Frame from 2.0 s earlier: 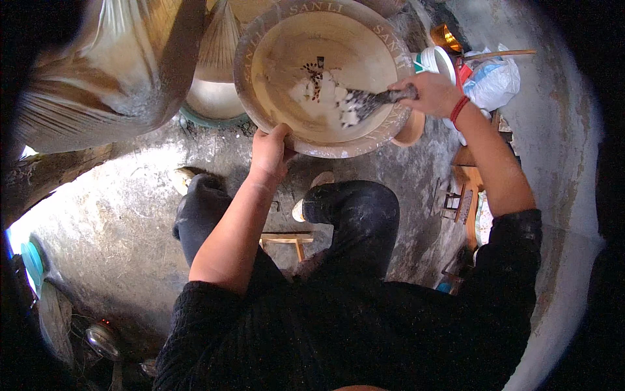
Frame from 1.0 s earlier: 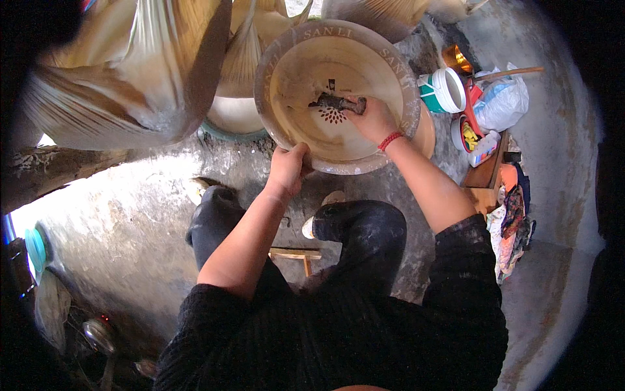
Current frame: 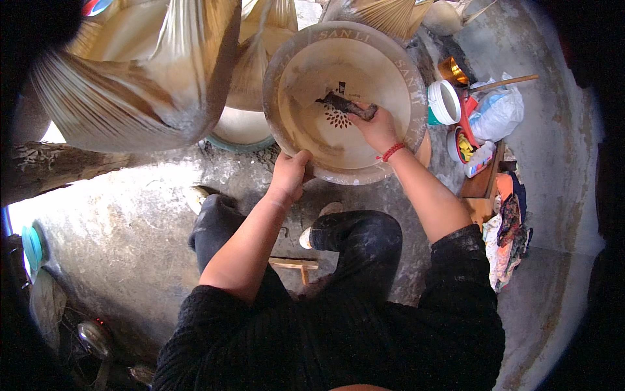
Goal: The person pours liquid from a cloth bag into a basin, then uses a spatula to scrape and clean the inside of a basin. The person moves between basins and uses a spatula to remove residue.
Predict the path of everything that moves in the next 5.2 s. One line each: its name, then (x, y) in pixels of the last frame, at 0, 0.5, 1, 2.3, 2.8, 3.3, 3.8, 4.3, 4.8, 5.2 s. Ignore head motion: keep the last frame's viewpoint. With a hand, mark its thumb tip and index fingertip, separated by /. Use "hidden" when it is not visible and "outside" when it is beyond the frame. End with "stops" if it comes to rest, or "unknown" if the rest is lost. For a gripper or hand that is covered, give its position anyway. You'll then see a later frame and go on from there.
dark starch-coated scraper spatula: (345, 105) (350, 109) (358, 106) (280, 33) (273, 56) (274, 51) (296, 38) (283, 45) (289, 36) (285, 38)
right hand: (350, 117)/(353, 106) (359, 124)/(364, 112) (368, 120)/(371, 111) (297, 45)/(289, 35) (293, 67)/(280, 53) (300, 68)/(287, 53) (314, 50)/(307, 37) (306, 55)/(292, 44) (302, 42)/(291, 35) (297, 44)/(295, 40)

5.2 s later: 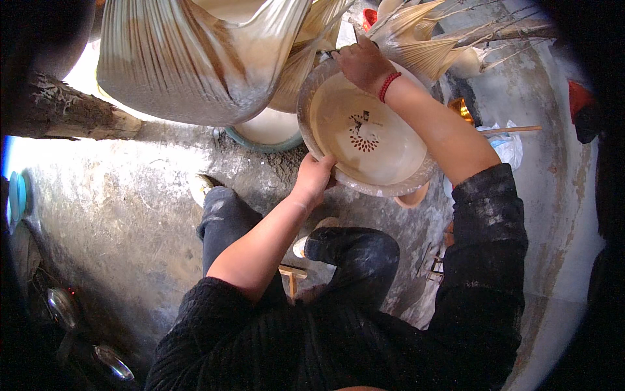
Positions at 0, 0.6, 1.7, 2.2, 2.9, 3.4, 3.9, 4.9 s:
dark starch-coated scraper spatula: (335, 53) (334, 64) (322, 85) (317, 90) (333, 102) (369, 70) (394, 134) (379, 116)
left hand: (335, 156)/(335, 153) (334, 155)/(333, 154) (329, 150)/(330, 149) (326, 146)/(328, 144) (326, 146)/(329, 145) (329, 148)/(330, 148) (327, 152)/(326, 147) (328, 155)/(327, 152)
right hand: (345, 62)/(343, 57) (338, 80)/(340, 76) (327, 115)/(327, 108) (323, 115)/(325, 106) (346, 133)/(341, 122) (393, 93)/(396, 80) (413, 145)/(419, 143) (399, 132)/(402, 119)

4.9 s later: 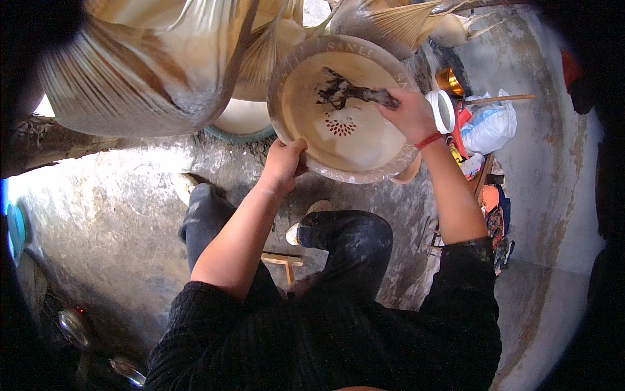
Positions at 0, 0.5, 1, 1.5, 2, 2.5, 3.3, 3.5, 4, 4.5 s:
dark starch-coated scraper spatula: (355, 93) (360, 124) (333, 116) (332, 103) (332, 109) (330, 101) (336, 89) (336, 91) (328, 98) (338, 85)
right hand: (379, 108)/(382, 94) (384, 134)/(388, 128) (356, 129)/(361, 121) (351, 112)/(358, 107) (349, 121)/(357, 117) (345, 115)/(354, 113) (352, 107)/(359, 96) (351, 108)/(354, 94) (347, 117)/(351, 114) (352, 108)/(358, 102)

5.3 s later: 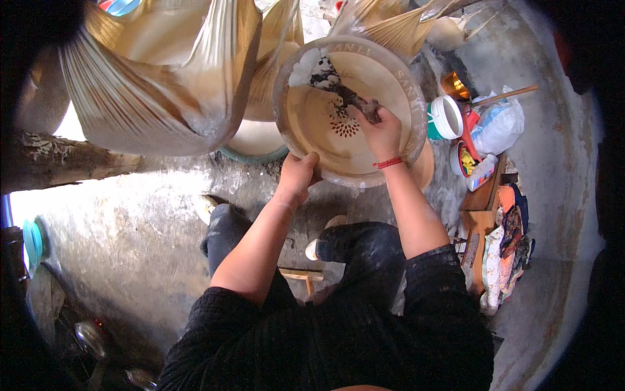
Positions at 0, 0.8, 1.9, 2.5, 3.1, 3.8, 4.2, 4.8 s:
dark starch-coated scraper spatula: (344, 92) (346, 83) (324, 44) (286, 35) (285, 44) (338, 51) (305, 49) (293, 52)
left hand: (316, 152)/(315, 148) (314, 145)/(315, 146) (315, 142)/(314, 142) (314, 145)/(315, 141) (315, 144)/(316, 143) (319, 142)/(319, 140) (320, 140)/(321, 140) (327, 145)/(326, 143)
right hand: (357, 111)/(363, 104) (364, 100)/(369, 99) (340, 62)/(348, 60) (307, 42)/(299, 37) (314, 45)/(299, 41) (358, 65)/(362, 57) (334, 71)/(322, 51) (322, 67)/(308, 50)

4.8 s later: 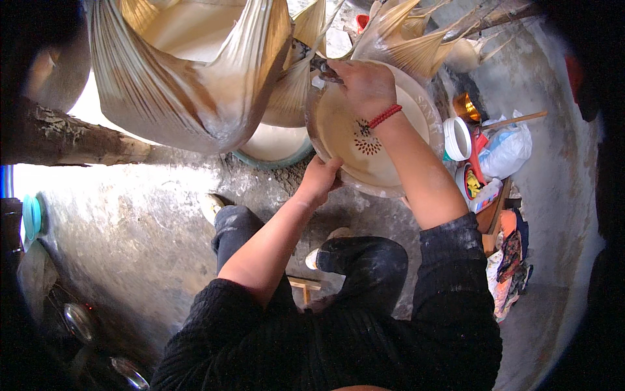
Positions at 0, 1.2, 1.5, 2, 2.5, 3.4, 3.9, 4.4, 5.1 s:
round enamel basin with SANLI lettering: (374, 127) (359, 153) (361, 153) (362, 153) (366, 155) (355, 149) (354, 145) (358, 147) (374, 170)
dark starch-coated scraper spatula: (317, 63) (320, 98) (324, 105) (336, 110) (376, 128) (348, 131) (331, 113) (347, 78) (384, 134)
left hand: (341, 157)/(340, 154) (324, 179)/(325, 179) (321, 176)/(323, 176) (323, 176)/(325, 176) (326, 177)/(327, 177) (322, 168)/(322, 167) (317, 158)/(318, 159) (324, 164)/(324, 166) (339, 183)/(333, 177)
right hand: (344, 80)/(332, 62) (344, 111)/(329, 96) (353, 127)/(339, 108) (370, 142)/(360, 120) (396, 150)/(400, 138) (366, 147)/(368, 143) (347, 127)/(351, 123) (361, 95)/(366, 88) (401, 155)/(405, 149)

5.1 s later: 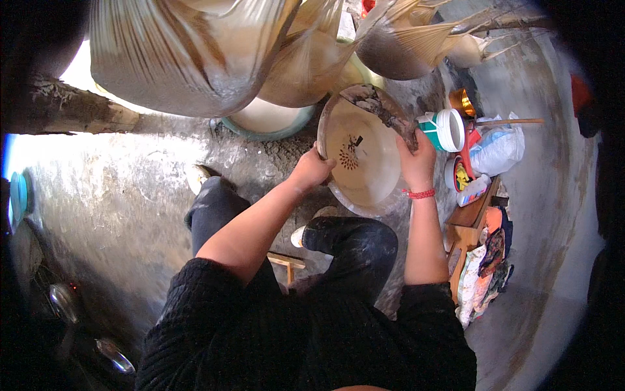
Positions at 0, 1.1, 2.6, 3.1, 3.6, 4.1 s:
round enamel basin with SANLI lettering: (369, 150) (364, 140) (373, 159) (375, 164) (388, 162) (385, 163)
dark starch-coated scraper spatula: (384, 113) (363, 141) (359, 150) (372, 159) (388, 160) (378, 164)
left hand: (333, 160)/(327, 153) (321, 156)/(319, 155) (339, 170)/(337, 174) (341, 174)/(340, 175) stops
right hand: (400, 136)/(404, 131) (373, 155)/(378, 154) (311, 69)/(315, 70) (319, 62)/(324, 61) (401, 142)/(407, 132) (396, 180)/(402, 175)

